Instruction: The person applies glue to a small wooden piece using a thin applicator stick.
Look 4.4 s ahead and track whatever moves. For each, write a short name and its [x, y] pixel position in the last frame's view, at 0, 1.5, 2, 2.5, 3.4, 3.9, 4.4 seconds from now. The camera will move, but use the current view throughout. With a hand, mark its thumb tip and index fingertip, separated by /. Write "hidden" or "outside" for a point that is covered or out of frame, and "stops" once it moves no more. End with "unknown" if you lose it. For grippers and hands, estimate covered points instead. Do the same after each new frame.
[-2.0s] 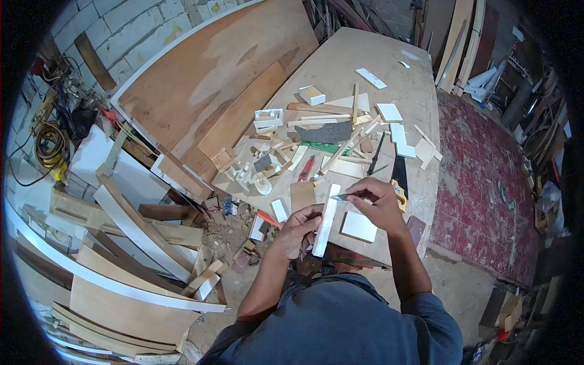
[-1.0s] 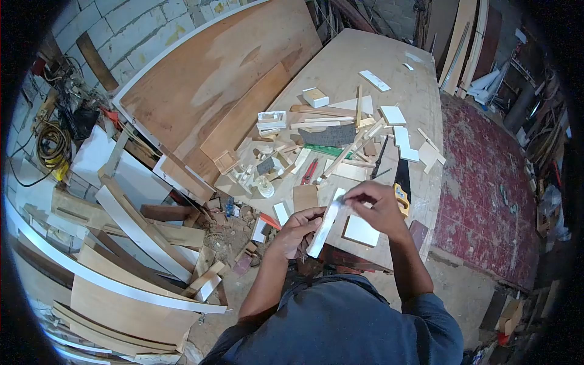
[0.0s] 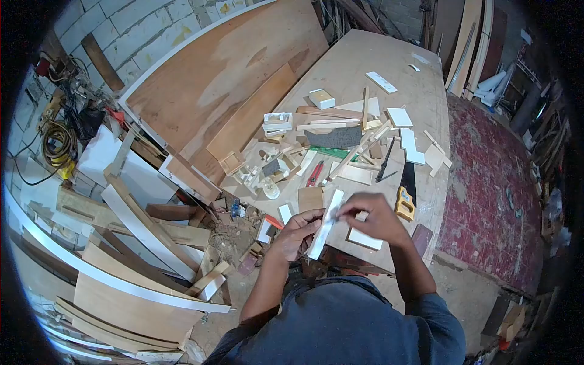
narrow wooden strip: [326, 224] [323, 219] [327, 212] [325, 205] [325, 214] [331, 232] [331, 233]
thin metal glue applicator: [337, 214] [344, 188] [344, 187] [336, 195] [326, 223] [340, 225] [337, 213]
left hand: [321, 222]/[329, 213] [319, 214]/[326, 206] [321, 209]/[329, 200] [317, 202]/[327, 194] [319, 211]/[327, 202] [330, 222]/[336, 214] [330, 227]/[332, 220]
right hand: [347, 218]/[342, 213] [355, 201]/[355, 193] [354, 201]/[352, 195] [348, 206]/[345, 199] [335, 231]/[332, 225] [353, 225]/[345, 219] [338, 210]/[334, 204]

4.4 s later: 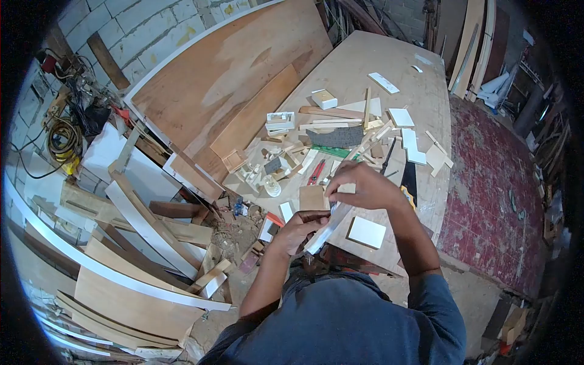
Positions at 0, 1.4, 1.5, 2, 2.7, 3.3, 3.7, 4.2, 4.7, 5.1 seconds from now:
narrow wooden strip: [328, 227] [328, 212] [328, 211] [329, 210] [330, 211] [333, 213] [331, 212] [320, 212] [306, 223] [343, 224]
thin metal glue applicator: [332, 205] [323, 234] [324, 234] [327, 228] [336, 215] [351, 202] [361, 186] [341, 184] [388, 221] [407, 268]
left hand: [327, 221]/[330, 214] [323, 205]/[330, 201] [324, 204]/[332, 201] [323, 202]/[331, 199] [325, 205]/[332, 200] [328, 207]/[337, 201] [326, 207]/[334, 200] [315, 210]/[321, 201] [301, 220]/[307, 217] [338, 228]/[340, 216]
right hand: [333, 202]/[329, 197] [337, 237]/[335, 229] [336, 238]/[334, 229] [340, 231]/[337, 224] [350, 218]/[347, 212] [365, 202]/[362, 196] [371, 186]/[370, 181] [352, 187]/[350, 181] [386, 227]/[386, 227] [405, 270]/[408, 268]

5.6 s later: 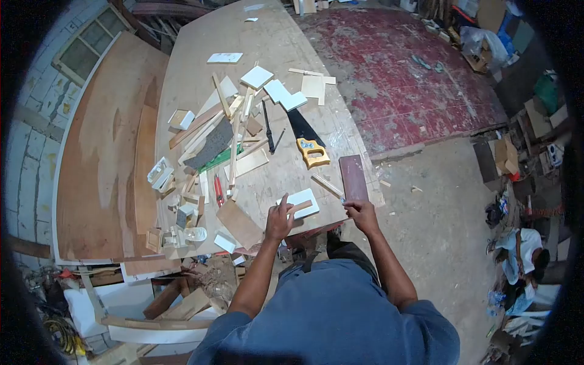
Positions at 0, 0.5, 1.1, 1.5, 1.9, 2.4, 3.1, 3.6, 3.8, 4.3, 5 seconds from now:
narrow wooden strip: [297, 208] [304, 206] [292, 202] [249, 232] [237, 264] [244, 249] [285, 202] [290, 196] stops
thin metal glue applicator: [345, 203] [318, 189] [307, 191] [276, 204] [232, 217] stops
left hand: [293, 214]/[286, 194] [298, 213]/[289, 193] [288, 208]/[282, 188] [249, 239]/[236, 224] [238, 272]/[221, 266] [245, 256]/[228, 247] [279, 210]/[272, 190] [277, 207]/[272, 197] stops
right hand: [347, 206]/[345, 204] [321, 195]/[319, 189] [306, 199]/[303, 191] [282, 199]/[283, 198] [228, 218]/[231, 216] [255, 220]/[255, 217] [302, 205]/[300, 200] [311, 193]/[310, 189] stops

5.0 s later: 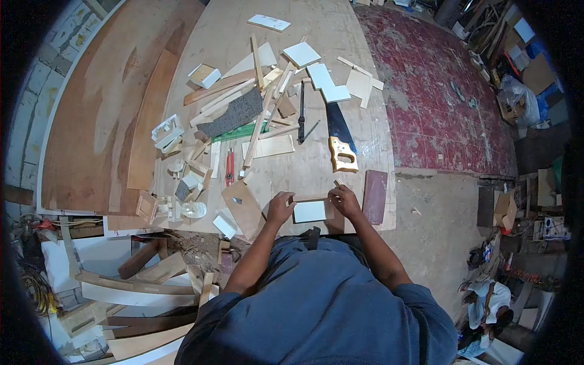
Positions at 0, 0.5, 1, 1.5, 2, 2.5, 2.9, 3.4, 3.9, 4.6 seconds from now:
left hand: [295, 203]/[293, 194] [295, 203]/[293, 194] [294, 202]/[293, 194] [292, 198]/[290, 195] [292, 198]/[293, 200] [293, 198]/[292, 200] [293, 199]/[292, 201] [294, 198]/[291, 202] [308, 196]/[284, 191] [308, 197]/[284, 189]
right hand: [332, 198]/[331, 194] [332, 198]/[331, 192] [332, 198]/[331, 192] [333, 196]/[333, 196] [332, 194]/[333, 198] [333, 194]/[334, 201] [332, 195]/[334, 199] [331, 194]/[334, 198] [316, 197]/[332, 190] [316, 197]/[330, 192]

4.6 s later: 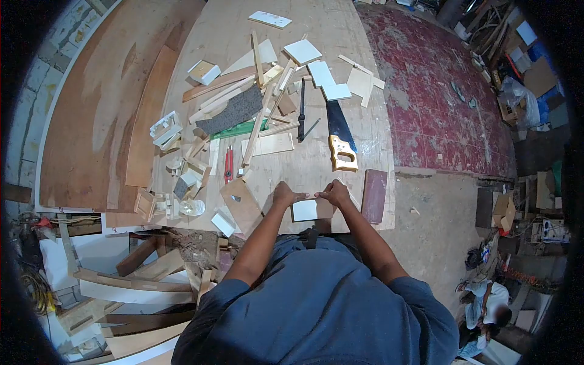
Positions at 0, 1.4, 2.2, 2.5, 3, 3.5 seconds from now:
white rectangular wooden block: [311, 210] [311, 210] [311, 210] [312, 209] [311, 198] [310, 198]
left hand: [308, 196]/[283, 187] [307, 197]/[285, 188] [308, 194]/[288, 191] [294, 192]/[291, 203] [296, 197]/[288, 190] [293, 197]/[287, 191]
right hand: [316, 196]/[330, 191] [316, 195]/[330, 191] [317, 192]/[333, 186] [330, 191]/[332, 196] [329, 195]/[334, 187] [329, 196]/[332, 191]

